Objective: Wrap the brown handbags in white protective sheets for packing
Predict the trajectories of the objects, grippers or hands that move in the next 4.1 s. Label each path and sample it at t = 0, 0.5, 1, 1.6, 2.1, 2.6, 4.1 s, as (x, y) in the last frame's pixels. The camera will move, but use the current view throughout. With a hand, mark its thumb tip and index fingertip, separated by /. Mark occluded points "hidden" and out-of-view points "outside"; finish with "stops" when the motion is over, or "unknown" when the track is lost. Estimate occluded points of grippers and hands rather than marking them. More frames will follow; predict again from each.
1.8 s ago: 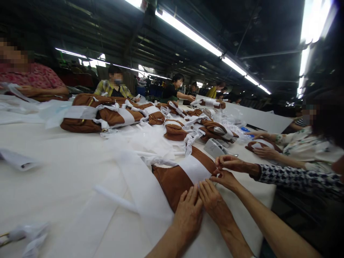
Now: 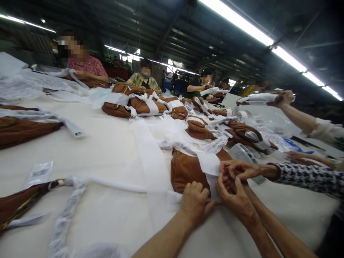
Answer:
brown handbag with wrapped strap: (200, 171) (200, 171) (204, 172) (199, 174) (202, 175) (180, 214) (181, 228)
white protective wrapping strip: (211, 168) (210, 165) (213, 172) (212, 177) (212, 173) (191, 220) (187, 227)
left hand: (214, 200)/(207, 195) (214, 189)/(210, 180) (211, 189)/(209, 177) (208, 183)/(206, 181) (217, 190)/(217, 176) (191, 254)/(199, 222) outside/(193, 232)
right hand: (236, 180)/(226, 176) (228, 191)/(215, 188) (221, 174)/(230, 164) (219, 179)/(231, 173) (228, 176)/(238, 174) (219, 218)/(213, 212) outside

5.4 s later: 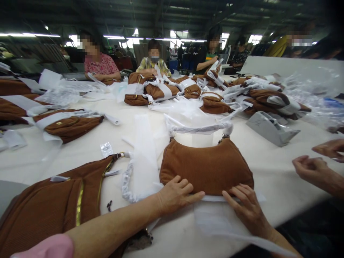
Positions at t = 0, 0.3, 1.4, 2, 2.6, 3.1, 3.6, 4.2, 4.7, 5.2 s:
brown handbag with wrapped strap: (206, 168) (206, 167) (201, 166) (199, 167) (204, 166) (201, 167) (202, 168) stops
white protective wrapping strip: (220, 226) (217, 236) (217, 236) (217, 236) (230, 222) (213, 169) (208, 167) (205, 170) (207, 176) (209, 184)
left hand: (191, 199)/(204, 195) (211, 210)/(223, 194) (205, 198)/(218, 197) (207, 197)/(219, 196) (207, 198)/(219, 195) (205, 202)/(206, 190) (202, 186)/(199, 175) (201, 179)/(200, 164) (200, 180)/(198, 167) (212, 151)/(211, 140)
right hand: (235, 201)/(223, 196) (234, 201)/(223, 197) (200, 118)/(202, 117) (221, 176)/(213, 162) (228, 214)/(217, 206) (211, 157)/(211, 161) (205, 153)/(208, 155) (200, 158)/(199, 154) (197, 156)/(196, 153) (203, 161)/(200, 153)

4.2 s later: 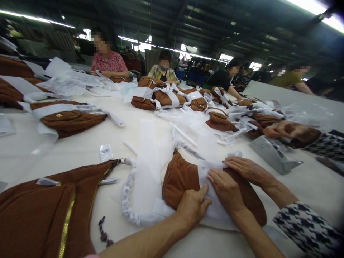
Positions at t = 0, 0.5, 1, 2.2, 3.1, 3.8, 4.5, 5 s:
white protective wrapping strip: (212, 192) (213, 198) (218, 210) (215, 208) (215, 205) (216, 201) (218, 196) (217, 191)
left hand: (210, 203)/(209, 186) (208, 204)/(206, 188) (226, 174)/(224, 161) (223, 184)/(222, 174) (225, 185)/(223, 174) (225, 185)/(219, 176) (226, 185)/(220, 176) (227, 186)/(223, 174)
right hand: (210, 179)/(208, 173) (205, 175)/(203, 171) (212, 182)/(209, 172) (245, 238)/(238, 226) (220, 151)/(216, 152) unknown

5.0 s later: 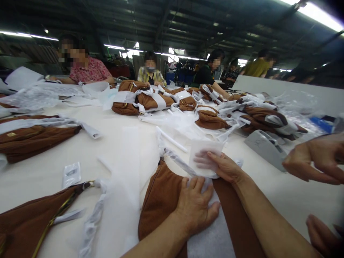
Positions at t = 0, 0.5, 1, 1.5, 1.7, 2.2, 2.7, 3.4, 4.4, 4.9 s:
brown handbag with wrapped strap: (200, 211) (201, 212) (203, 214) (202, 217) (201, 212) (198, 209) (201, 217) (203, 219) (213, 219) (208, 215)
white protective wrapping strip: (210, 211) (210, 216) (209, 222) (208, 220) (208, 210) (208, 214) (207, 221) (207, 223) (207, 222) (210, 215)
left hand: (221, 206)/(216, 187) (212, 199)/(213, 190) (212, 198)/(212, 181) (210, 196)/(207, 184) (208, 196)/(204, 186) (209, 196)/(202, 190) (209, 197)/(208, 185) (190, 193)/(192, 192) (191, 196)/(192, 191) (187, 193)/(186, 189)
right hand: (207, 154)/(201, 153) (216, 178)/(208, 171) (203, 188)/(192, 179) (217, 191)/(201, 173) (212, 175)/(211, 176) (197, 154)/(204, 154) (200, 182)/(192, 178) (213, 220)/(200, 213) outside/(204, 252) (236, 254)/(213, 243)

